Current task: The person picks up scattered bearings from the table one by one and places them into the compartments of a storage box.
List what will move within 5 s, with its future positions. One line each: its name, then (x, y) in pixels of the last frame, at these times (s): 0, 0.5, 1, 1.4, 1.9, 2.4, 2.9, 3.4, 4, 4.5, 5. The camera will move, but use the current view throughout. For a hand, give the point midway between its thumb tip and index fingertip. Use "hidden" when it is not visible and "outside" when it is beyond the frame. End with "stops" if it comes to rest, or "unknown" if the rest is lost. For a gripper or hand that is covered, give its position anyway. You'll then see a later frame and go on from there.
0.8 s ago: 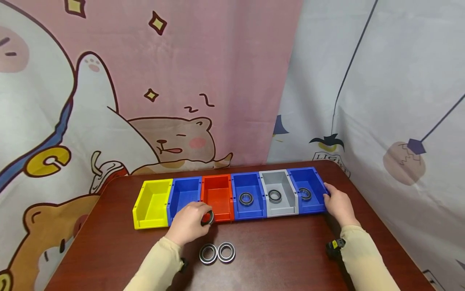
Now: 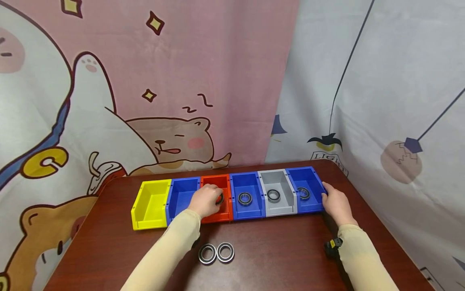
black and silver ring bearing: (207, 254) (207, 254) (207, 254) (207, 254) (207, 254) (207, 254) (207, 254) (207, 254) (208, 254) (208, 253) (200, 241)
left hand: (222, 201) (222, 201) (223, 206) (224, 204) (224, 197) (224, 207) (218, 228) (215, 249) (214, 258) (214, 257) (205, 241)

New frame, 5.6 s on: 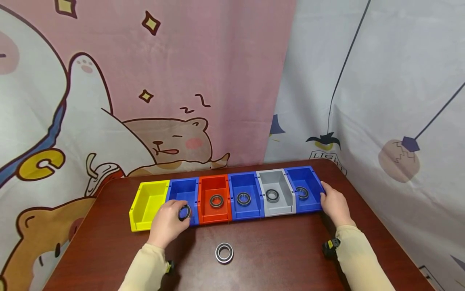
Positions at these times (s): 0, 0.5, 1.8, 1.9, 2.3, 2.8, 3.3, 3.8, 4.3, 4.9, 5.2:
black and silver ring bearing: (183, 213) (185, 201) stops
left hand: (190, 213) (189, 202) (193, 206) (194, 203) (193, 197) (196, 201) (210, 216) (225, 240) (233, 255) (232, 257) (232, 259)

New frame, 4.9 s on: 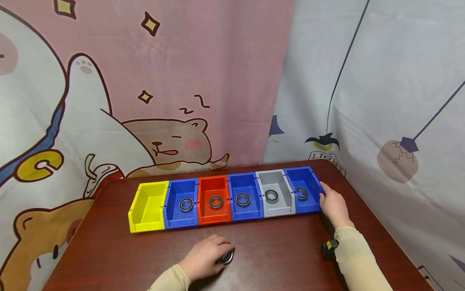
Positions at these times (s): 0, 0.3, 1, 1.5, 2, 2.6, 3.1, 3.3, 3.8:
black and silver ring bearing: (225, 255) (224, 255) (215, 256) (185, 236) (156, 214) (146, 201) (152, 204) (154, 205) hidden
left hand: (232, 258) (231, 259) (221, 258) (192, 237) (163, 213) (149, 201) (156, 205) (158, 206) unknown

